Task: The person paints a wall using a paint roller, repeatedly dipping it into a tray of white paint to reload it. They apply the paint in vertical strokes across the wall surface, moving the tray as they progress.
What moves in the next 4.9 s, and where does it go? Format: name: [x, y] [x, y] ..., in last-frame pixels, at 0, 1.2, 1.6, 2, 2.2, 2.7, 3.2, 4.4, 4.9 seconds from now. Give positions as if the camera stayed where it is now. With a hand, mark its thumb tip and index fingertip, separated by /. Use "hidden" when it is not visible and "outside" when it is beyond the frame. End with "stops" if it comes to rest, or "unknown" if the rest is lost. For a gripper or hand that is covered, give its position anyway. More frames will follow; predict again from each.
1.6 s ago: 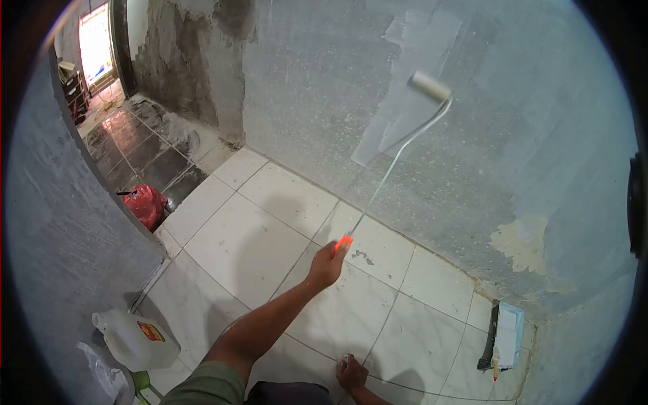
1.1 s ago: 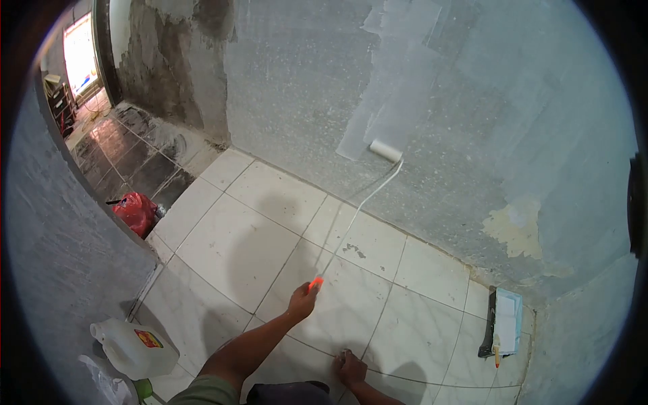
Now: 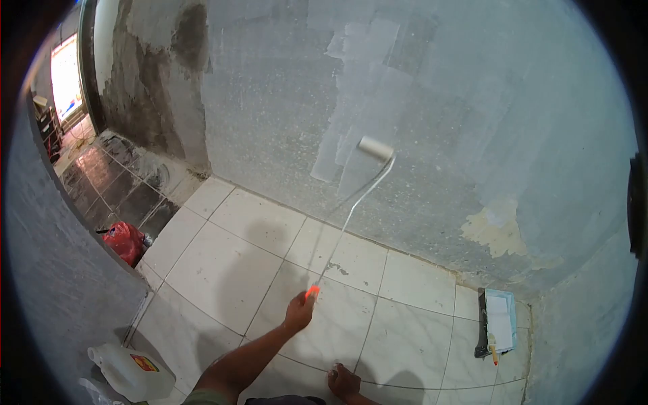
long paint roller with orange handle: [349, 216] [381, 138] [369, 146] [373, 106] [366, 141] [384, 109] [347, 239] [392, 199] [421, 172]
left hand: [314, 293]/[314, 301] [350, 230]/[353, 245] [334, 235]/[337, 248] [335, 199]/[339, 215] [329, 234]/[334, 247] [346, 203]/[348, 223] [316, 310]/[319, 317] [356, 283]/[355, 296] [389, 260]/[382, 271]
right hand: [330, 372]/[337, 367] [331, 372]/[337, 362] [330, 371]/[337, 361] [331, 371]/[337, 361] [331, 370]/[337, 360] [330, 371]/[337, 359] [331, 371]/[338, 366] [351, 327]/[349, 326] [383, 285]/[389, 275]

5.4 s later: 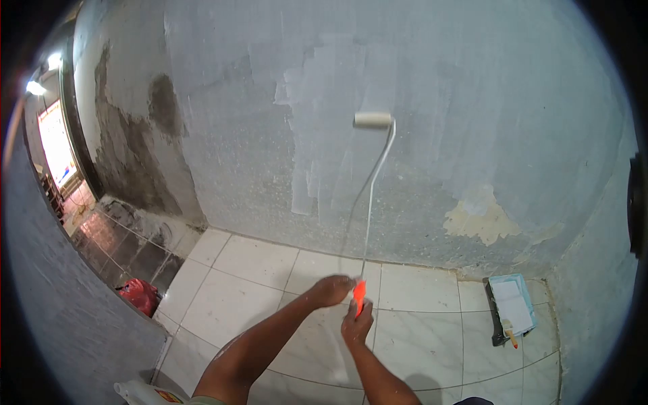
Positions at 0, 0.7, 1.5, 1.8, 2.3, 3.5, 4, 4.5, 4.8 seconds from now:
long paint roller with orange handle: [371, 199] [381, 253] [386, 271] [394, 243] [381, 285] [357, 276] [354, 258] [355, 280] [383, 250]
left hand: [356, 285]/[350, 289] [316, 335]/[310, 332] [326, 339]/[322, 335] [327, 340]/[324, 337] [331, 338]/[329, 336] [324, 340]/[325, 338] [322, 340]/[322, 339] [325, 341]/[325, 340] [344, 338]/[343, 337]
right hand: [354, 302]/[359, 302] [363, 334]/[365, 333] [370, 346]/[368, 348] [377, 328]/[375, 332] [366, 356]/[367, 359] [341, 349]/[342, 353] [340, 336]/[342, 344] [341, 353]/[342, 360] [367, 340]/[366, 345]

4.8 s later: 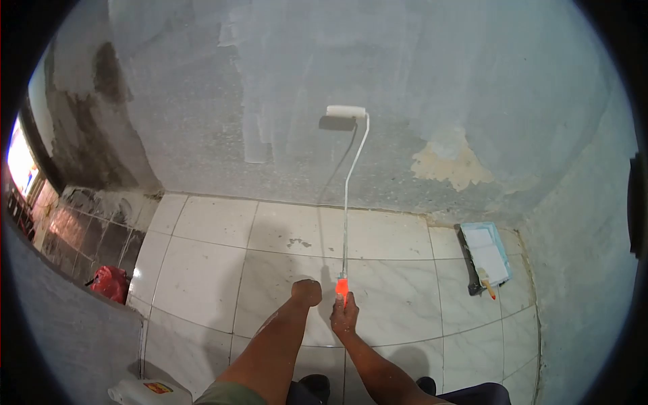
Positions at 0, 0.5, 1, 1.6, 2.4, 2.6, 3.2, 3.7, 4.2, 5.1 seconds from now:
long paint roller with orange handle: [346, 195] [361, 232] [370, 220] [369, 236] [379, 227] [385, 195] [394, 234] [396, 224] [409, 204] [423, 192]
left hand: [314, 294]/[314, 294] [335, 292]/[335, 291] [319, 293]/[318, 290] [318, 295]/[317, 292] [327, 295]/[326, 292] [329, 296]/[328, 292] [335, 296]/[334, 293] [327, 298]/[326, 295] [334, 298]/[334, 294] [332, 301]/[331, 297]
right hand: [339, 296]/[338, 301] [357, 311]/[357, 318] [366, 303]/[365, 309] [361, 312]/[357, 319] [372, 304]/[370, 310] [372, 285]/[369, 289] [389, 309]/[387, 313] [390, 303]/[387, 306] [390, 291]/[385, 296] [415, 278]/[410, 283]

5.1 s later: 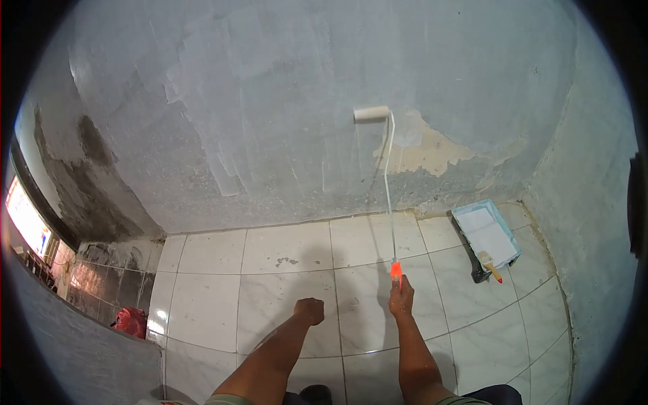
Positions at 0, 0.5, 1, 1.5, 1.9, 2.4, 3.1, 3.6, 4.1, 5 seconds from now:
long paint roller with orange handle: [388, 188] [396, 149] [425, 227] [419, 228] [420, 199] [406, 192] [392, 225] [392, 227] [397, 226] [414, 217]
left hand: [318, 312]/[318, 308] [327, 312]/[329, 308] [308, 316]/[309, 311] [308, 319]/[309, 313] [329, 339]/[329, 334] [321, 363]/[323, 361] [319, 362]/[320, 360] stops
right hand: [396, 278]/[394, 284] [410, 256]/[407, 266] [459, 312]/[461, 299] [431, 301]/[433, 292] [436, 279]/[437, 268] [425, 279]/[427, 268] [402, 300]/[405, 291] [403, 304]/[406, 296] [409, 303]/[411, 295] [426, 296]/[428, 287]

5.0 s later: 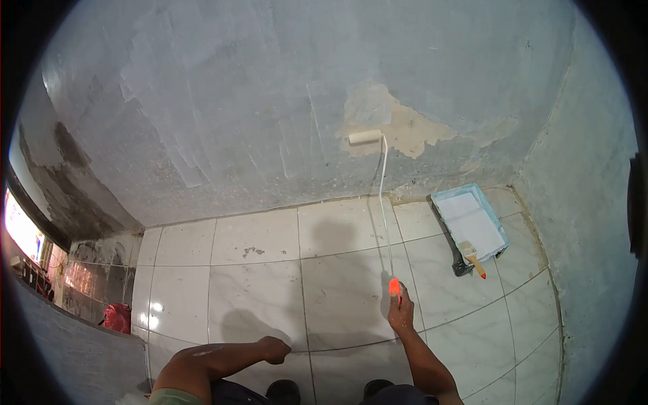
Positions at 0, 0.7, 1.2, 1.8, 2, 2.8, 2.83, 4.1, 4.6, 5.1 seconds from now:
long paint roller with orange handle: [382, 206] [374, 197] [368, 187] [401, 227] [406, 219] [402, 174] [402, 173] [401, 194] [422, 225] [428, 220]
left hand: [279, 356]/[281, 354] [280, 354]/[282, 352] [277, 354]/[280, 352] [284, 354]/[286, 352] [282, 362]/[284, 360] [279, 355]/[281, 352] [278, 352]/[280, 349] [288, 352]/[292, 349] [285, 353]/[287, 350] [291, 345]/[295, 342]
right hand: [395, 294]/[398, 284] [384, 290]/[389, 278] [381, 282]/[385, 270] [414, 302]/[417, 294] [418, 295]/[420, 286] [413, 269]/[412, 259] [413, 269]/[411, 259] [416, 280]/[418, 268] [434, 296]/[435, 288] [448, 289]/[446, 284]

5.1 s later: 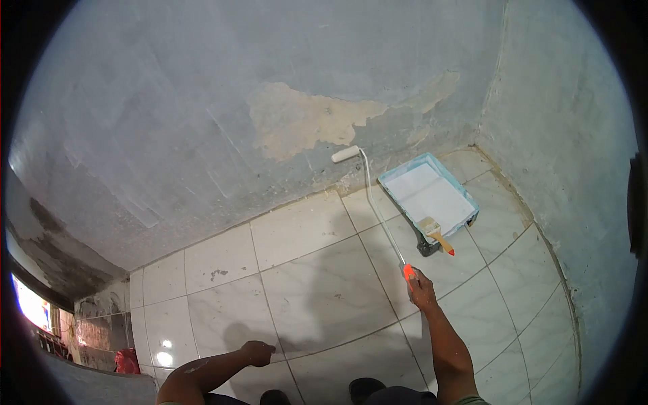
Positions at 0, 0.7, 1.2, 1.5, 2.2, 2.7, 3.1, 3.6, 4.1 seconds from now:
long paint roller with orange handle: [374, 207] [357, 174] [361, 198] [346, 153] [336, 193] [338, 224] [361, 225] [385, 206] [390, 199]
right hand: [411, 275]/[411, 269] [390, 257]/[390, 249] [392, 276]/[394, 268] [383, 243]/[384, 232] [370, 278]/[371, 269] [366, 298]/[368, 289] [388, 298]/[391, 289] [414, 275]/[414, 268] [422, 267]/[421, 261]

